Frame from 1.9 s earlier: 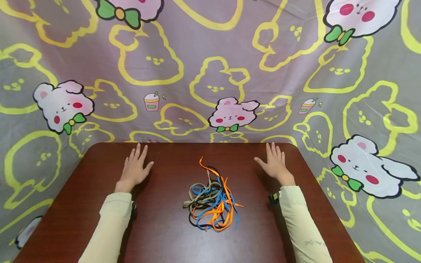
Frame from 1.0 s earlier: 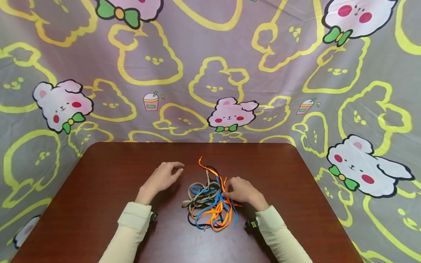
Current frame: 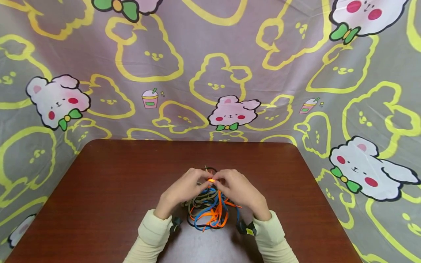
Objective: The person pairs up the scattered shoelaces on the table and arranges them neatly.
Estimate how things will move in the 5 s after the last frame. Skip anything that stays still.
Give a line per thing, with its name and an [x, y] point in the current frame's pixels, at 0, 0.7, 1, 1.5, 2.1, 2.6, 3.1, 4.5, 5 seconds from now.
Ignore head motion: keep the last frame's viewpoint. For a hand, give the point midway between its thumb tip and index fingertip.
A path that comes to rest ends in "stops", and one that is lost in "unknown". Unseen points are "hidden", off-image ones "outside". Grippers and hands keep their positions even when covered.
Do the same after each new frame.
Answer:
orange shoelace: [216, 185] [217, 179] [217, 173] [215, 164] [214, 159] [211, 156] [209, 155] [206, 153] [201, 156]
left hand: [215, 183] [204, 175] [197, 169] [188, 162] [179, 157] [169, 154] [157, 151] [134, 148] [125, 149]
right hand: [213, 184] [216, 182] [222, 178] [230, 170] [240, 164] [246, 162] [254, 160] [273, 159] [273, 162]

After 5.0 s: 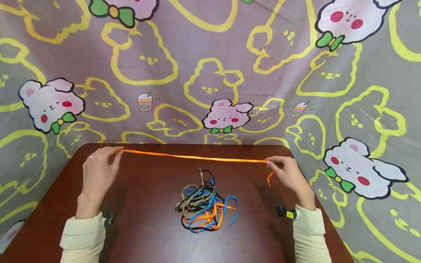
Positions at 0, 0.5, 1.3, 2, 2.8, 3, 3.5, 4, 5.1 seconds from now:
left hand: [120, 151] [115, 155] [114, 157] [114, 161] [119, 165] [121, 165] [126, 161] [129, 158] [137, 156]
right hand: [266, 163] [268, 165] [270, 166] [269, 167] [265, 164] [265, 164] [265, 161] [265, 159] [260, 155]

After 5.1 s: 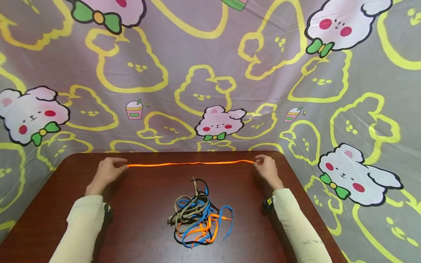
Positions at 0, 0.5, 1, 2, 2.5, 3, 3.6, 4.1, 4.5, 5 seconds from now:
orange shoelace: [205, 227] [205, 227] [204, 229] [198, 222] [194, 214] [188, 208] [190, 189] [190, 182] [194, 174] [193, 167]
left hand: [127, 165] [169, 185] [184, 189] [190, 190] [194, 204] [196, 194] [195, 196] [188, 191] [180, 184] [167, 177]
right hand: [254, 161] [210, 215] [204, 226] [193, 207] [198, 194] [202, 194] [216, 182] [231, 171] [241, 161] [247, 161]

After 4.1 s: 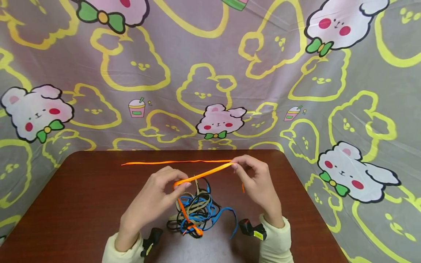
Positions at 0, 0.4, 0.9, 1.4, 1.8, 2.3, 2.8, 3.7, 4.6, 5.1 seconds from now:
orange shoelace: [191, 179] [195, 171] [194, 165] [198, 160] [196, 158] [195, 156] [194, 156] [192, 158] [190, 159] [190, 166]
left hand: [190, 187] [181, 179] [168, 173] [158, 167] [150, 162] [139, 159] [128, 156] [116, 158] [108, 160] [110, 166]
right hand: [231, 167] [241, 158] [247, 157] [253, 154] [257, 154] [262, 154] [266, 155] [269, 156] [270, 156] [272, 162]

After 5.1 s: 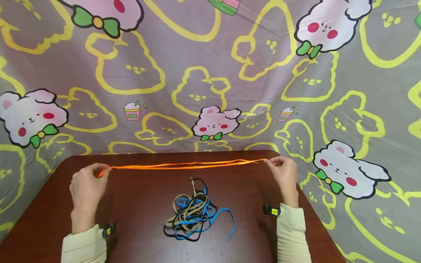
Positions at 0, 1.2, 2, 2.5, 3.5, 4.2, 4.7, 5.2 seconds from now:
left hand: [106, 169] [103, 178] [110, 177] [110, 178] [118, 173] [119, 172] [119, 171] [147, 164]
right hand: [267, 162] [260, 174] [258, 173] [257, 170] [260, 167] [260, 167] [260, 168] [239, 164]

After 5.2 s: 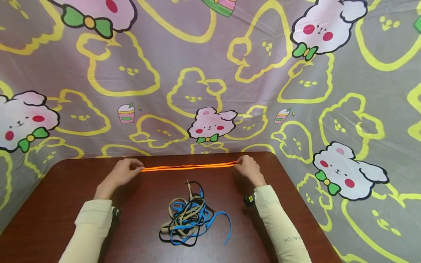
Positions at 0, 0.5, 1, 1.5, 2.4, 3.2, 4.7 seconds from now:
black shoelace: [191, 212] [193, 208] [194, 204] [192, 199] [194, 196] [194, 186] [179, 188]
left hand: [142, 167] [170, 174] [173, 179] [181, 181] [190, 188] [169, 169] [123, 154]
right hand: [235, 166] [196, 186] [194, 199] [190, 193] [190, 186] [192, 189] [195, 203]

